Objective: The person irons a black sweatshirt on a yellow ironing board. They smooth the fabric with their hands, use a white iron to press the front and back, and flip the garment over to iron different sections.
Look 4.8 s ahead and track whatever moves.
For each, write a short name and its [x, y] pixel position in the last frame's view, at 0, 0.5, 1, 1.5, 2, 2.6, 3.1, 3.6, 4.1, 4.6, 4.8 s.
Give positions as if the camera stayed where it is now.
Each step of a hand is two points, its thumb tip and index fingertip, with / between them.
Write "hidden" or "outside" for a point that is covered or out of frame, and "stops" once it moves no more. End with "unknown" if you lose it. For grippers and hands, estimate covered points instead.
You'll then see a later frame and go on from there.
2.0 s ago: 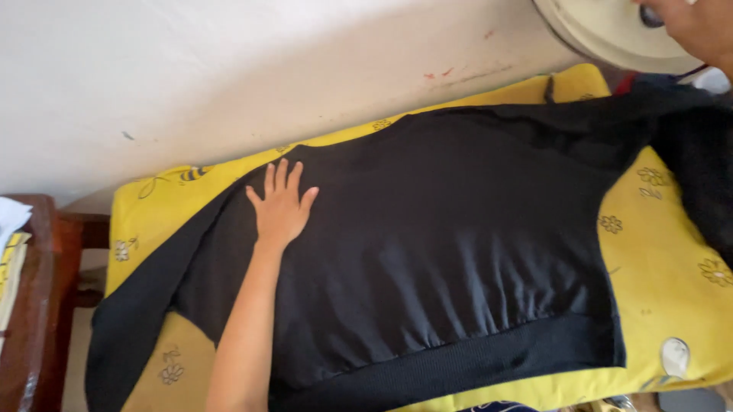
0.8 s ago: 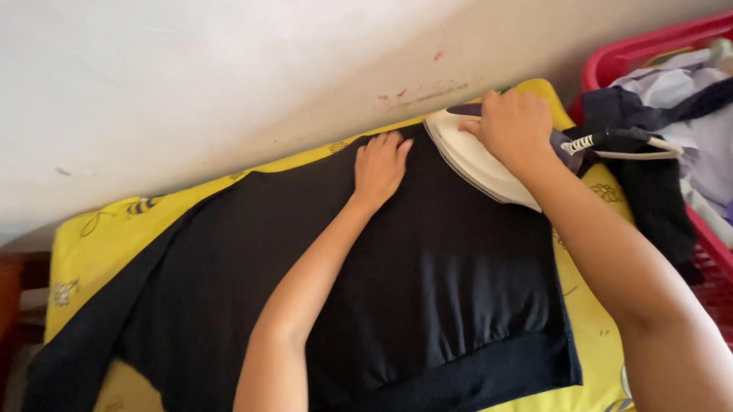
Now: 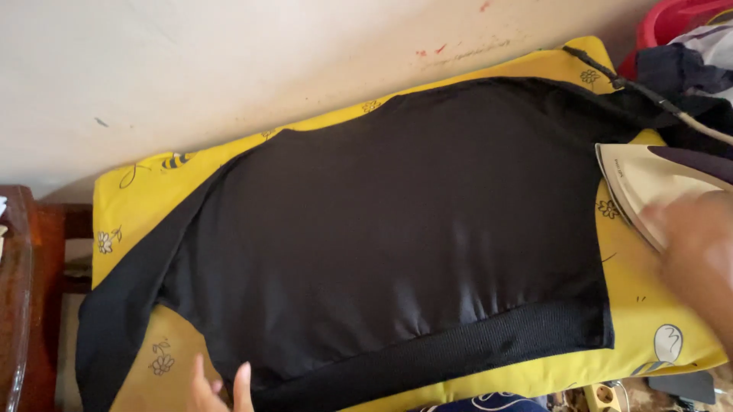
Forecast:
white and purple iron: [676, 195] [678, 209] [671, 199] [509, 274] [509, 274] [509, 274] [531, 233] [582, 195] [563, 104] [583, 130] [572, 105]
left hand: [246, 367]/[199, 358] [240, 402]/[231, 380] [281, 359]/[264, 333] [291, 332]/[270, 334] [301, 260]/[289, 231] [416, 148]/[409, 116] [434, 130]/[423, 102] stops
right hand: [619, 268]/[637, 259] [608, 333]/[589, 309] [657, 180]/[680, 161] [588, 157]/[561, 149] [646, 89]/[663, 72] [527, 93]/[545, 86] [523, 220]/[550, 200] [588, 152]/[616, 154] [581, 72]/[577, 48] [597, 100]/[596, 61] [576, 66]/[579, 38]

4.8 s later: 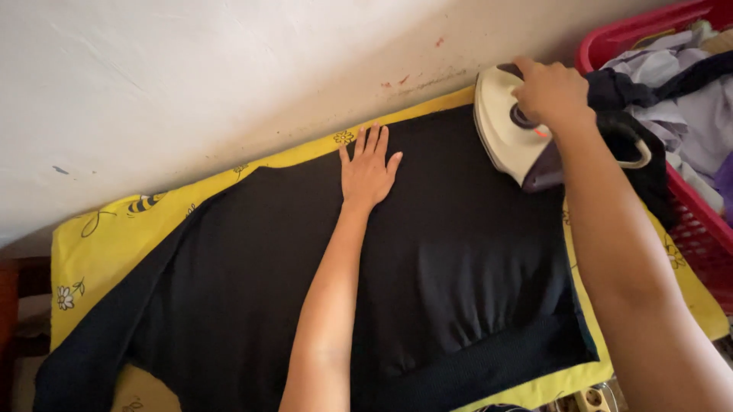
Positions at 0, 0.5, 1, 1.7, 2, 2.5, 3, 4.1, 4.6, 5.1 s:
black sweatshirt: [366, 271] [366, 271] [366, 271] [366, 271] [360, 272] [342, 292] [352, 273] stops
white and purple iron: [521, 126] [506, 138] [536, 245] [426, 219] [326, 218] [307, 248] [242, 190] [387, 250] [337, 163] [447, 148]
left hand: [400, 152]/[384, 126] [398, 150]/[382, 124] [339, 192]/[327, 165] [178, 279]/[155, 254] [120, 347]/[84, 334] outside [111, 276]/[84, 264] [144, 258]/[115, 237] [195, 233]/[172, 215] [196, 231]/[171, 211]
right hand: [520, 92]/[520, 67] [501, 105]/[504, 80] [515, 239]/[515, 205] [397, 234]/[416, 208] [286, 225]/[292, 204] [271, 278]/[268, 240] [194, 206]/[208, 174] [346, 268]/[358, 232] [300, 174]/[317, 143] [405, 150]/[438, 122]

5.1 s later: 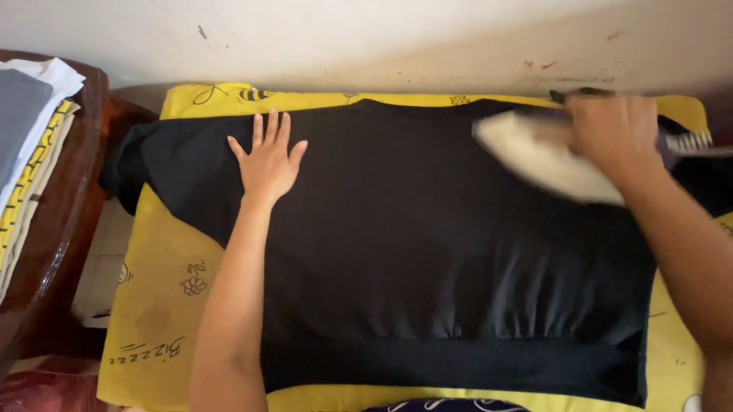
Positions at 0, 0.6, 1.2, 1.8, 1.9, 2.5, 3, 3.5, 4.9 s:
black sweatshirt: [435, 235] [435, 235] [440, 241] [436, 241] [437, 240] [434, 241] [427, 242] [417, 245] [409, 247]
white and purple iron: [573, 151] [604, 307] [592, 307] [516, 293] [559, 300] [527, 252] [459, 312] [394, 242] [289, 289]
left hand: [304, 140]/[285, 114] [296, 158]/[279, 132] [258, 301]/[222, 284] [232, 308]/[194, 283] [230, 311]/[196, 284] [242, 300]/[202, 276] [234, 303]/[199, 279] [231, 261]/[178, 232] [252, 358]/[173, 334]
right hand: [534, 137]/[579, 122] [573, 312]/[610, 290] [557, 303]/[597, 275] [486, 307]/[501, 277] [531, 310]/[568, 289] [490, 239]/[529, 219] [426, 319]/[456, 299] [354, 233]/[386, 209] [253, 292]/[259, 264]

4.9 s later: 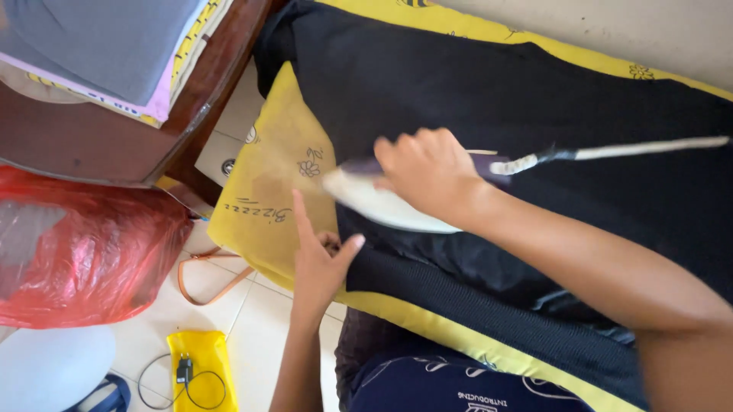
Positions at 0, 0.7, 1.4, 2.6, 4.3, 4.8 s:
black sweatshirt: [538, 195] [534, 194] [545, 195] [552, 201] [558, 208] [535, 198]
white and purple iron: [412, 189] [420, 220] [541, 261] [710, 366] outside hidden
left hand: [355, 239]/[294, 192] [327, 257]/[269, 223] [353, 229]/[302, 185] [335, 214]/[305, 172] [356, 143]/[330, 92] [393, 25]/[394, 12]
right hand: [379, 178]/[393, 155] [391, 226]/[402, 200] [515, 254]/[555, 235] [683, 366]/outside outside outside

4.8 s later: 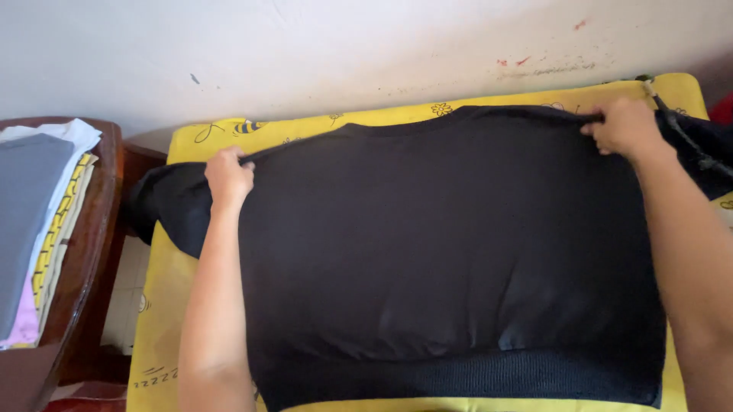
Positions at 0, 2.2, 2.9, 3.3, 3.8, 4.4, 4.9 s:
black sweatshirt: [435, 246] [431, 204] [427, 204] [420, 205] [419, 199] [413, 199] [403, 208]
white and purple iron: hidden hidden [611, 299] [519, 316] [481, 295] [424, 286] [310, 277]
left hand: [249, 163]/[245, 154] [282, 289]/[234, 265] [261, 299]/[222, 269] [260, 295]/[218, 269] [254, 296]/[211, 270] [256, 297]/[204, 276] [235, 328]/[178, 298]

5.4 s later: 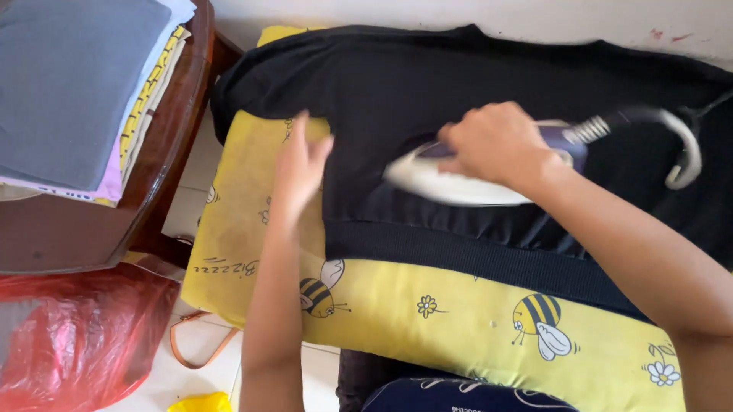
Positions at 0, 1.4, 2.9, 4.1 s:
black sweatshirt: [527, 160] [524, 157] [532, 154] [437, 228]
white and purple iron: [481, 169] [586, 136] [706, 153] outside
left hand: [331, 142]/[302, 117] [330, 116]/[280, 84] [307, 119]/[274, 77] [253, 255]/[248, 241]
right hand: [439, 166]/[457, 140] [529, 139]/[558, 113] [626, 148]/[660, 131] outside

